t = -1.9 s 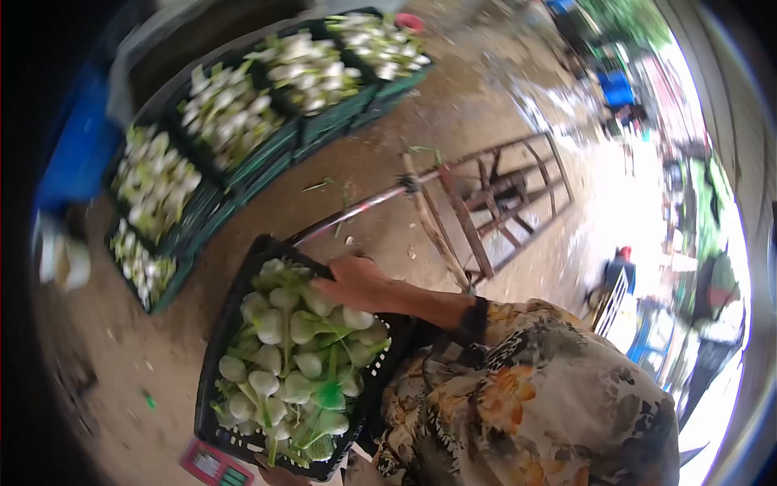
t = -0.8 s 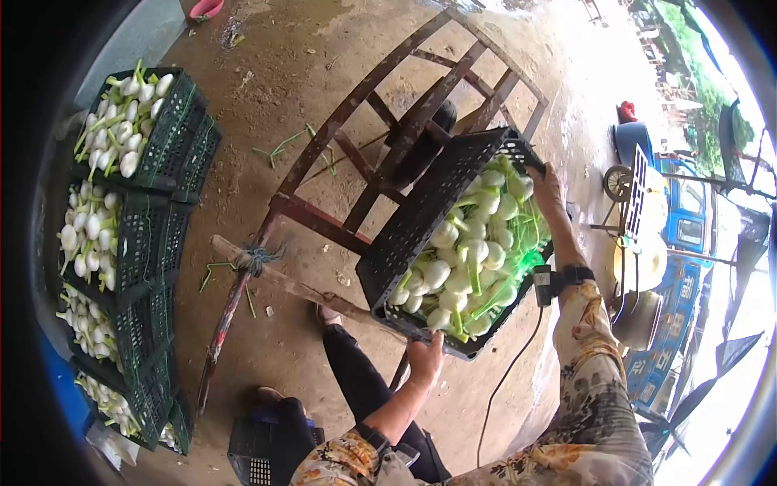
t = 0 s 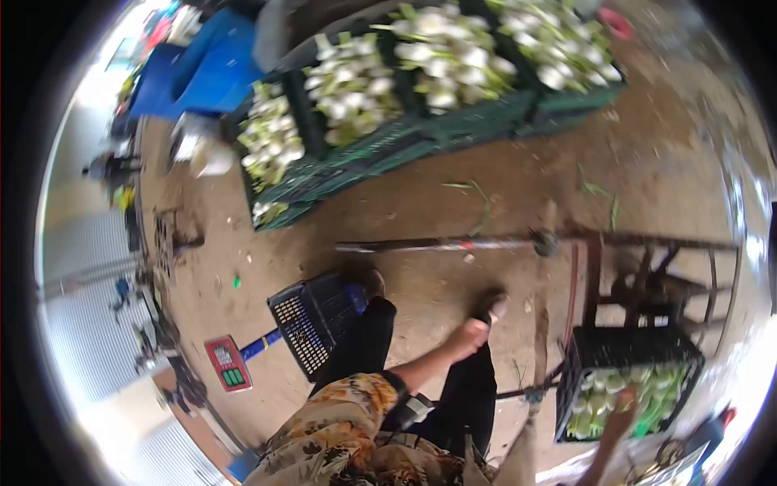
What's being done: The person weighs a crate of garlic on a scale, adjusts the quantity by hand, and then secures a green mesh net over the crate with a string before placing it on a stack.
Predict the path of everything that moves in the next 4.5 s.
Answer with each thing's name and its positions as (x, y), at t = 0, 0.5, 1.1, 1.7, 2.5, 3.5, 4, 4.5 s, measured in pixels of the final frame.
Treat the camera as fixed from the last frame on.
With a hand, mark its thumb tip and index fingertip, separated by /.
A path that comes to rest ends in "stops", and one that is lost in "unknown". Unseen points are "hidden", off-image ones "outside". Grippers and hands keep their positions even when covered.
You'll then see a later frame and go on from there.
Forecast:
crate of garlic with green mesh liner: (272, 213) (272, 213) (272, 213) (266, 192) (197, 255) (273, 357) stops
green mesh net with drawstring: hidden hidden (234, 208) (245, 201) (194, 275) (252, 368) stops
left hand: (486, 332)/(487, 331) (263, 283)/(266, 283) (251, 254)/(258, 251) (268, 229)/(272, 228) (209, 303)/(212, 300) (295, 418)/(303, 415) (357, 425)/(363, 423) (217, 323)/(228, 326)
right hand: (611, 390)/(620, 385) (307, 257)/(316, 247) (220, 160)/(221, 152) (248, 159)/(252, 151) (165, 199)/(171, 196) (221, 314)/(221, 303) (245, 231)/(251, 219) (255, 178)/(269, 168)

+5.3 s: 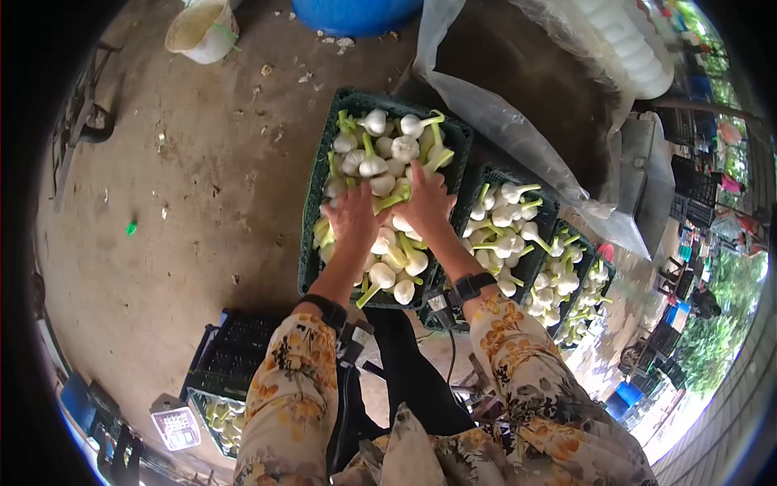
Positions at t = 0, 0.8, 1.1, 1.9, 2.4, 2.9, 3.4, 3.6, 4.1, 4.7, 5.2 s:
handful of garlic bulbs: (388, 200) (398, 216) (328, 343) hidden hidden hidden hidden hidden hidden hidden hidden
small garlic bulb: hidden hidden hidden hidden hidden hidden (266, 450) (314, 447) hidden hidden hidden
left hand: (387, 211)/(366, 188) (391, 184)/(401, 185) (299, 334)/(310, 308) (255, 466)/(248, 467) (352, 466)/(353, 461) (291, 473)/(288, 470) (320, 472)/(321, 467) (315, 471)/(316, 465) outside/(283, 484) (271, 461)/(258, 454) (264, 480)/(256, 478)
right hand: (398, 208)/(418, 166) (408, 196)/(419, 171) (324, 338)/(327, 278) (256, 458)/(226, 451) (325, 418)/(315, 395) (258, 456)/(239, 445) (285, 462)/(250, 449) (337, 464)/(307, 453) (281, 458)/(262, 450) (244, 437)/(227, 439) (246, 460)/(227, 453)

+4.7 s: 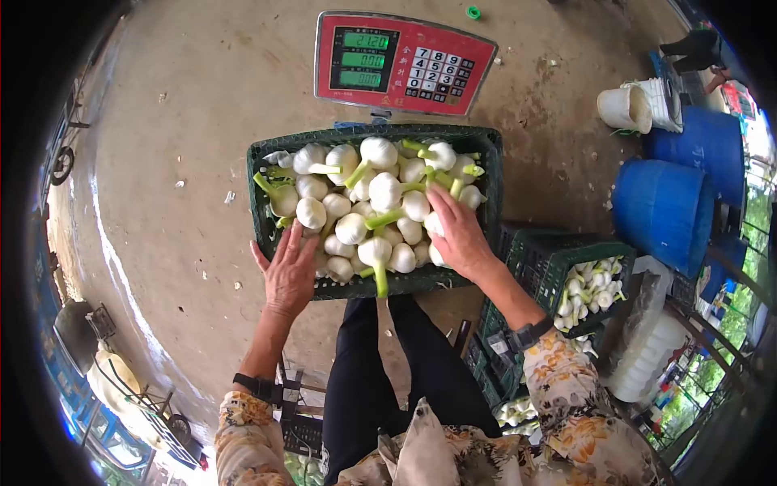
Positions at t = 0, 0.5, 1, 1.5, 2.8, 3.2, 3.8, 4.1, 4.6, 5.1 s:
garlic bulb with stalk: (375, 253) (375, 253) (375, 253) (375, 253) (358, 258) (311, 289) (357, 264) (338, 286) hidden hidden
garlic bulb with short stalk: hidden hidden hidden hidden (285, 256) (285, 256) (286, 279) (286, 290) (290, 271) (295, 290)
left hand: (305, 264)/(315, 237) (273, 268)/(266, 249) (285, 266)/(276, 245) (349, 267)/(331, 237) (286, 285)/(291, 267) (271, 297)/(277, 285) (312, 267)/(315, 253) (272, 265)/(282, 278) (274, 249)/(276, 285) (288, 241)/(289, 280)
right hand: (441, 230)/(430, 195) (474, 262)/(483, 224) (461, 289)/(463, 257) (429, 250)/(430, 209) (355, 266)/(347, 248) (316, 307)/(296, 276) (346, 280)/(343, 262) (332, 296)/(326, 282) (317, 278)/(319, 266) (337, 239)/(339, 204)

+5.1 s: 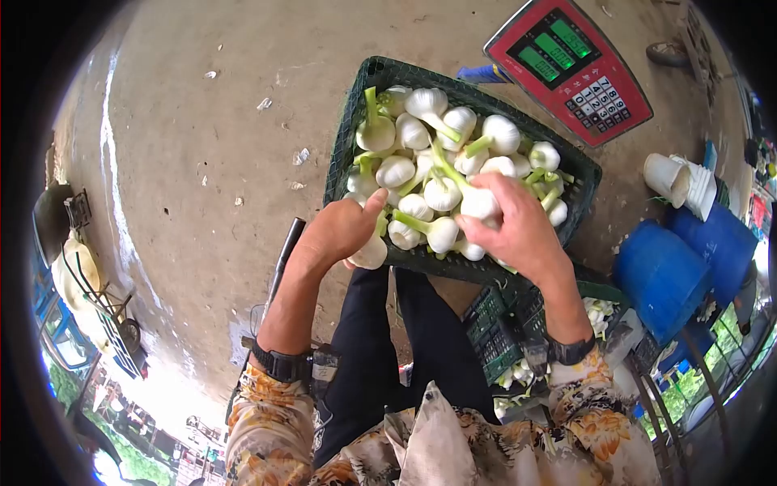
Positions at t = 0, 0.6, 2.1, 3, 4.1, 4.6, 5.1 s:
green mesh net with drawstring: (483, 101) (483, 101) (483, 101) (483, 101) (500, 129) (482, 144) (493, 187)
garlic bulb with short stalk: (368, 249) (389, 229) hidden hidden hidden hidden hidden
garlic bulb with stalk: (478, 202) (459, 215) hidden hidden hidden hidden hidden
left hand: (385, 190)/(359, 233) (395, 231)/(385, 217) (418, 176)/(428, 145) (406, 133)/(407, 122) (388, 44)/(370, 64) (364, 27)/(359, 45) (370, 197)/(334, 131)
right hand: (467, 218)/(481, 181) (449, 210)/(456, 210) (527, 230)/(542, 206) (592, 193)/(595, 178) (566, 226)/(575, 230) (571, 235)/(576, 234) (616, 268)/(616, 254)

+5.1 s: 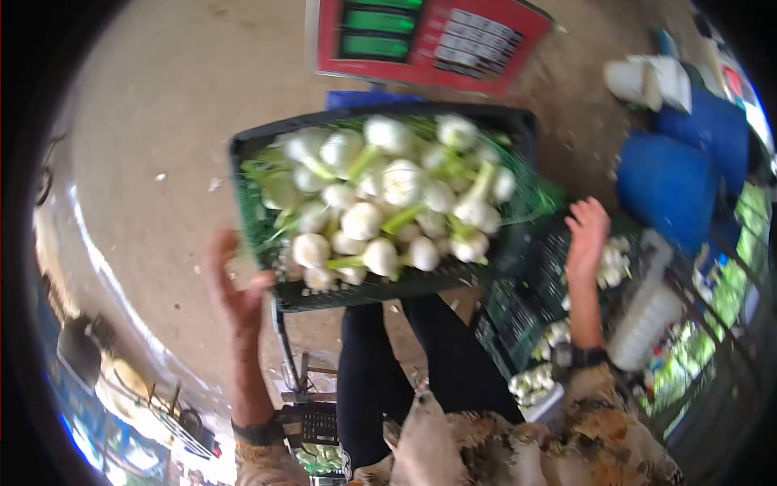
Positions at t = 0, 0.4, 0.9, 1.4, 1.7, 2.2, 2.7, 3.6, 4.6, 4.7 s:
green mesh net with drawstring: (407, 194) (396, 214) (415, 230) (407, 221) stops
large garlic bulb with long stalk: (474, 210) (474, 210) (474, 210) (478, 209) (499, 223) (540, 256) (503, 239) (498, 274) (477, 255) (469, 254)
left hand: (273, 273)/(222, 231) (248, 278)/(266, 258) (239, 285)/(245, 279) (218, 414)/(193, 379) (446, 253)/(448, 245) (393, 319)/(387, 302) (451, 341)/(457, 320) (443, 250)/(449, 231) (441, 281)/(453, 266) (424, 331)/(441, 318)
right hand: (595, 216)/(593, 199) (532, 242)/(522, 239) (540, 250)/(535, 261) (486, 245)/(492, 219) (516, 244)/(518, 218) (562, 283)/(565, 256) (512, 268)/(515, 245) (504, 297)/(516, 254) (476, 265)/(490, 242) (473, 236)/(482, 218)

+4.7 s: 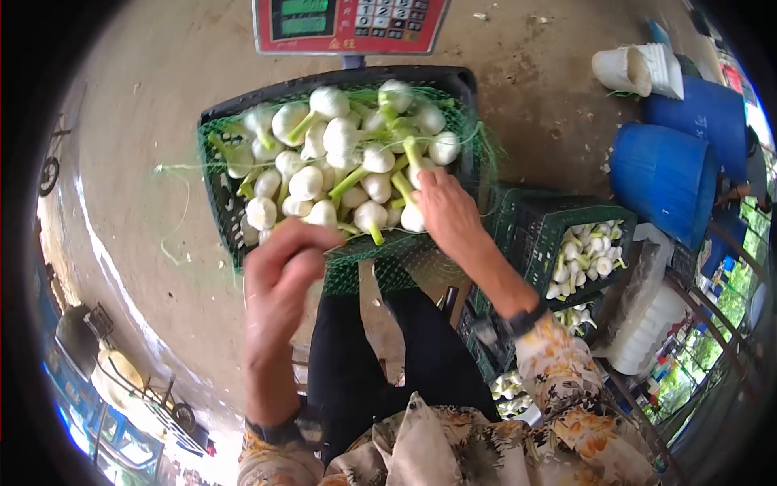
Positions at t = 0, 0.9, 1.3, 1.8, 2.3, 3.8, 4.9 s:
green mesh net with drawstring: (347, 176) (311, 201) (311, 203) (317, 208) hidden (373, 196) (369, 169)
large garlic bulb with long stalk: (414, 216) (409, 234) (409, 234) (409, 234) hidden hidden hidden
left hand: (313, 256)/(332, 243) (271, 339)/(254, 318) (261, 324)/(257, 308) (280, 336)/(269, 319) unknown
right hand: (416, 196)/(424, 177) (281, 316)/(284, 302) (290, 317)/(291, 307) (294, 325)/(295, 313) unknown

